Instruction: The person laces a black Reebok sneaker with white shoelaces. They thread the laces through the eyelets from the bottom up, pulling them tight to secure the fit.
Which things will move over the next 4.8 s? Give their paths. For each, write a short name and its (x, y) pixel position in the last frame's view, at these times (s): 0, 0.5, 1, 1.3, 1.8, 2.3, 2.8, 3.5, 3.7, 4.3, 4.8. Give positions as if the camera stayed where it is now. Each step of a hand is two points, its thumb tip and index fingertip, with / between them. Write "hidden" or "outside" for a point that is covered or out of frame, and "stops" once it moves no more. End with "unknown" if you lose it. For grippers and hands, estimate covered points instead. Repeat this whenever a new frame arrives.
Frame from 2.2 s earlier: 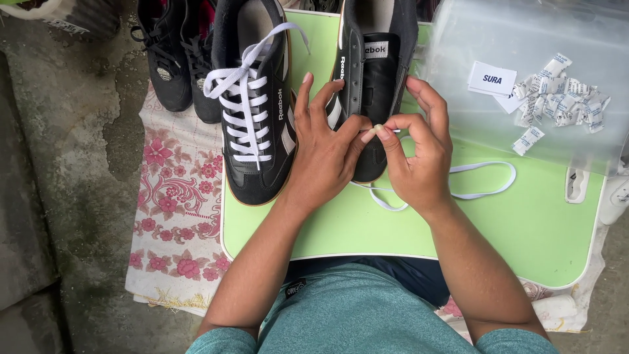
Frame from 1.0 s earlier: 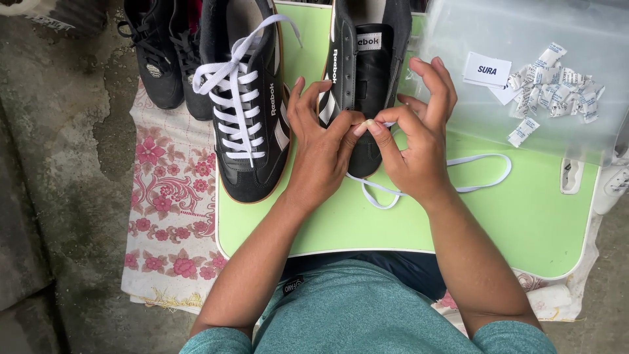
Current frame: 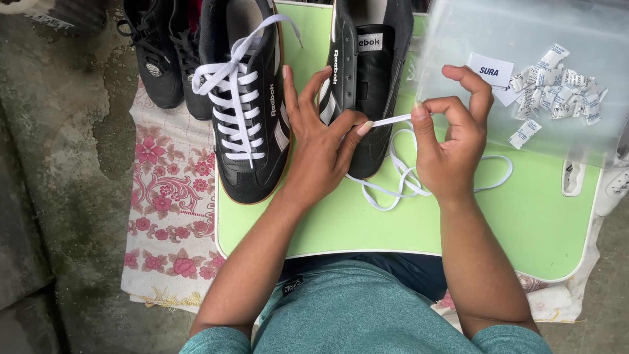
loose white flat shoelace: (398, 119) (377, 124) (401, 117) (409, 115) (412, 101) (390, 123) (387, 140) (396, 144) (400, 138) (379, 128) (391, 120)
left hand: (365, 125)/(363, 125) (361, 124)/(362, 125) (361, 121)/(360, 123) (363, 121)/(362, 125) (361, 124)/(361, 128) (364, 123)/(364, 125) (390, 147)/(400, 126) (383, 141)/(394, 147) (384, 142)/(384, 149) (358, 127)/(359, 127) (359, 122)/(356, 124)
right hand: (421, 104)/(422, 117) (379, 122)/(381, 125) (428, 106)/(432, 118) (447, 100)/(449, 115) (489, 93)/(516, 47) (404, 117)/(414, 123) (392, 138)/(390, 142) (404, 133)/(405, 141) (417, 125)/(419, 134) (371, 126)/(375, 126) (415, 108)/(419, 121)

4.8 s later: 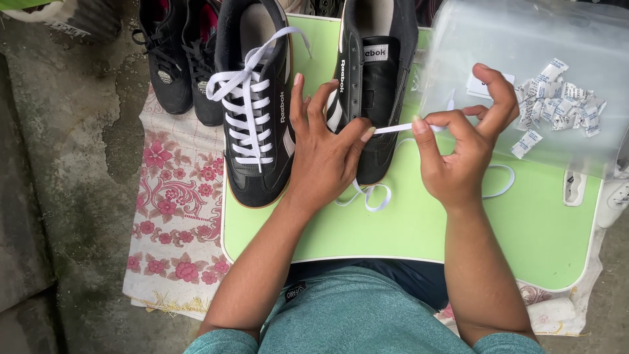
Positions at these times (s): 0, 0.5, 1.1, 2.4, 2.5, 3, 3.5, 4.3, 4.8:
loose white flat shoelace: (397, 128) (428, 117) (382, 134) (420, 121) (414, 116) (387, 132) (430, 119) (381, 134) (410, 131)
left hand: (366, 129)/(363, 132) (372, 129)/(368, 131) (371, 132)/(369, 131) (373, 131)/(370, 134) (371, 130)/(370, 132) (371, 131)/(370, 133) (367, 131)/(369, 135) (370, 134)/(369, 131) (387, 155)/(396, 128)
right hand: (420, 117)/(423, 130) (500, 94)/(503, 112) (390, 132)/(394, 143) (463, 103)/(452, 118) (448, 112)/(445, 82) (399, 126)/(404, 133) (497, 102)/(495, 114) (390, 131)/(394, 137) (416, 137)/(412, 145)

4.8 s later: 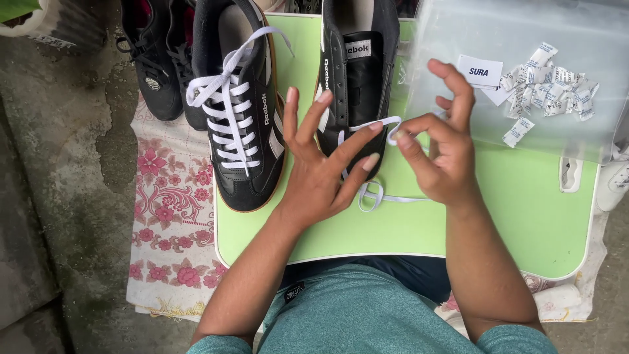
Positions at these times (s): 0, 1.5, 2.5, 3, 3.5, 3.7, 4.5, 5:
loose white flat shoelace: (393, 128) (369, 133) (370, 130) (404, 125) (373, 165) (387, 149) (373, 131) (380, 127)
left hand: (370, 153)/(377, 126) (353, 133)/(355, 135) (353, 135)/(359, 130) (352, 131)/(356, 132) (378, 167)/(393, 154) (372, 155)/(376, 161) (355, 132)/(362, 130) (357, 130)/(356, 132)
right hand: (400, 133)/(397, 142) (383, 125)/(388, 133) (367, 127)/(358, 118) (451, 102)/(449, 126) (387, 150)/(382, 157) (402, 134)/(404, 148) (367, 129)/(360, 117) (403, 118)/(401, 125)

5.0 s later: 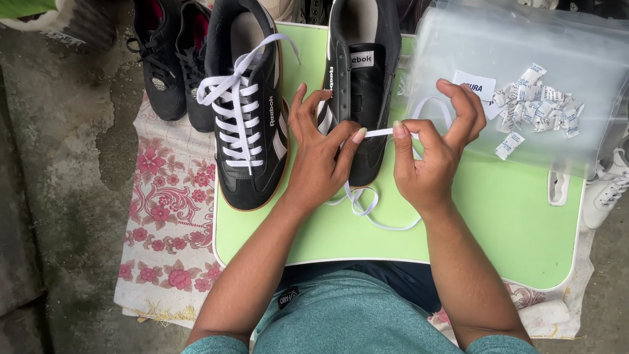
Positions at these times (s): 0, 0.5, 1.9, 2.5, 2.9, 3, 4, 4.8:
loose white flat shoelace: (381, 132) (417, 125) (393, 153) (374, 136) (371, 137) (377, 136) (374, 136) (379, 157)
left hand: (360, 133)/(359, 136) (358, 137)/(360, 141) (379, 152)/(368, 162) (361, 139)/(363, 135) (358, 133)/(355, 135) (357, 133)/(355, 135) (358, 134)/(354, 136) (387, 163)/(380, 154)
right hand: (404, 123)/(401, 131) (494, 107)/(482, 119) (403, 138)/(409, 149) (361, 137)/(364, 122) (382, 128)/(393, 137) (395, 123)/(405, 138) (387, 128)/(398, 139) (383, 156)/(384, 157)

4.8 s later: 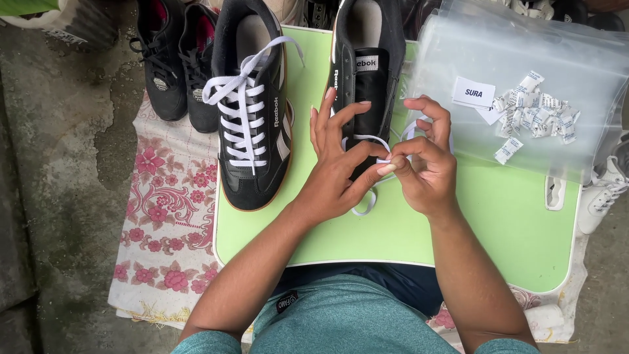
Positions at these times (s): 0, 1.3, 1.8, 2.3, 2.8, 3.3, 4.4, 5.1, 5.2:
loose white flat shoelace: (384, 159) (375, 142) (406, 136) (394, 123) (406, 134) (394, 155) (374, 141) (404, 128) (399, 130)
left hand: (393, 166)/(385, 156) (363, 137)/(358, 138) (364, 136)/(363, 142) (360, 136)/(364, 138) (362, 136)/(365, 139) (384, 162)/(387, 166) (363, 137)/(359, 136) (360, 138)/(366, 140) (362, 138)/(365, 143)
right hand: (389, 158)/(389, 159) (385, 138)/(391, 149) (451, 123)/(455, 141) (418, 127)/(417, 97) (466, 114)/(459, 137) (397, 151)/(390, 163) (380, 133)/(398, 144) (459, 112)/(457, 117) (436, 118)/(441, 93)

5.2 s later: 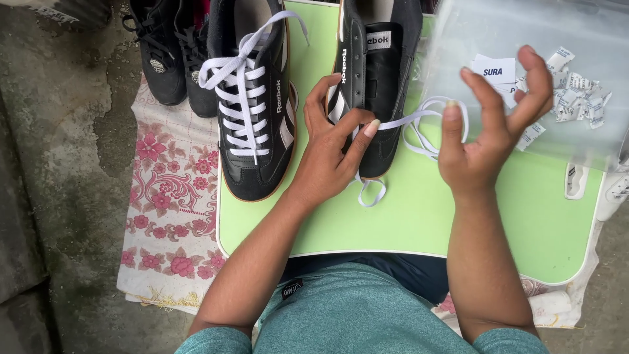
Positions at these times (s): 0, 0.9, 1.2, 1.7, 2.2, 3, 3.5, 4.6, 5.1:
loose white flat shoelace: (413, 117) (399, 123) (404, 121) (402, 120) (402, 121) (387, 124) (390, 130) (406, 173) (419, 166)
left hand: (372, 126)/(375, 131) (337, 125)/(336, 114) (359, 178)/(345, 173) (355, 209)/(359, 212) (380, 225)/(385, 228) (352, 156)/(366, 122) (365, 142)/(360, 113) (364, 140)/(358, 113) (377, 154)/(387, 127)
right hand: (455, 104)/(461, 75) (369, 170)/(409, 165) (361, 186)/(387, 182) (386, 204)/(392, 210) (386, 177)/(397, 176) (363, 141)/(372, 150) (350, 169)/(360, 183) (550, 322)/(544, 325) (544, 239)/(535, 247)

